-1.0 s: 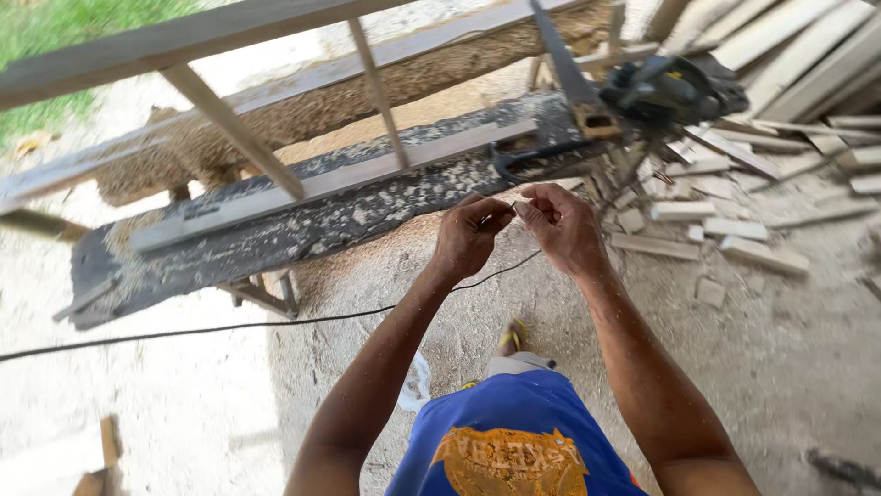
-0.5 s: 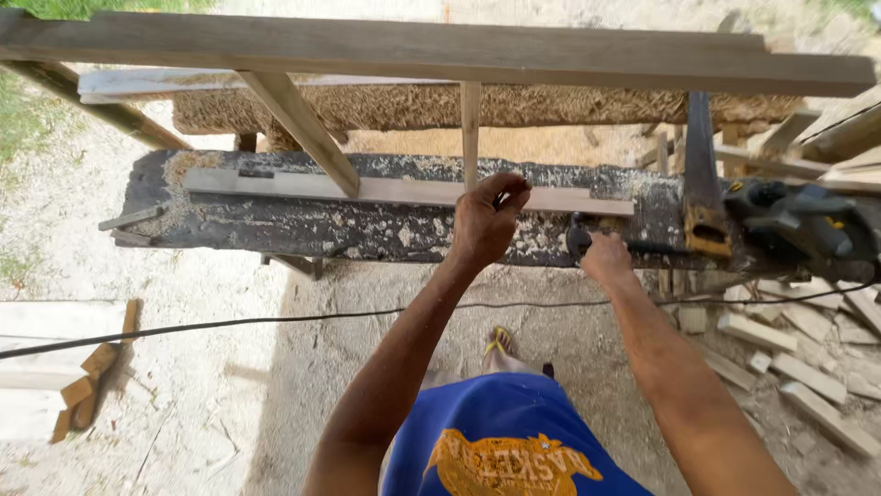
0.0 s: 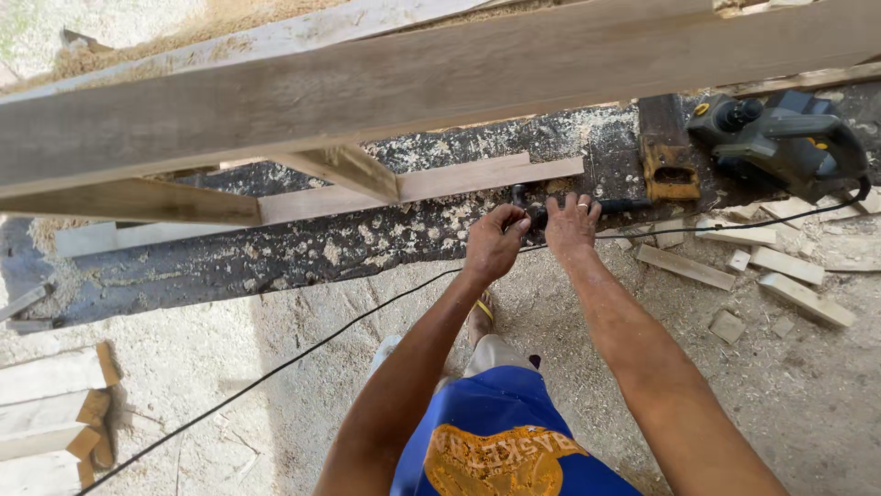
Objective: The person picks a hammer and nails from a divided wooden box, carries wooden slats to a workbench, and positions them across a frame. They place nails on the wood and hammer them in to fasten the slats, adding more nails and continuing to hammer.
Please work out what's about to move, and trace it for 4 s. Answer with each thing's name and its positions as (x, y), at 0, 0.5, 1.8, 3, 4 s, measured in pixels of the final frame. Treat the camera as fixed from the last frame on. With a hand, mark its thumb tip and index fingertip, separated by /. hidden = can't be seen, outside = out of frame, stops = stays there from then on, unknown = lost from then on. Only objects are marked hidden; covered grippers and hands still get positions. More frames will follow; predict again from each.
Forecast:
claw hammer with black handle: (571, 209) (494, 234) (418, 36) (459, 224) (535, 332)
small metal nail: (524, 220) (344, 129) (262, 60) (273, 83) (284, 90)
left hand: (526, 223)/(523, 219) (346, 143)/(348, 144) (253, 27)/(259, 32) (256, 38)/(261, 41) (274, 55)/(278, 60)
right hand: (552, 211)/(553, 202) (482, 262)/(494, 236) (381, 107)/(408, 13) unknown

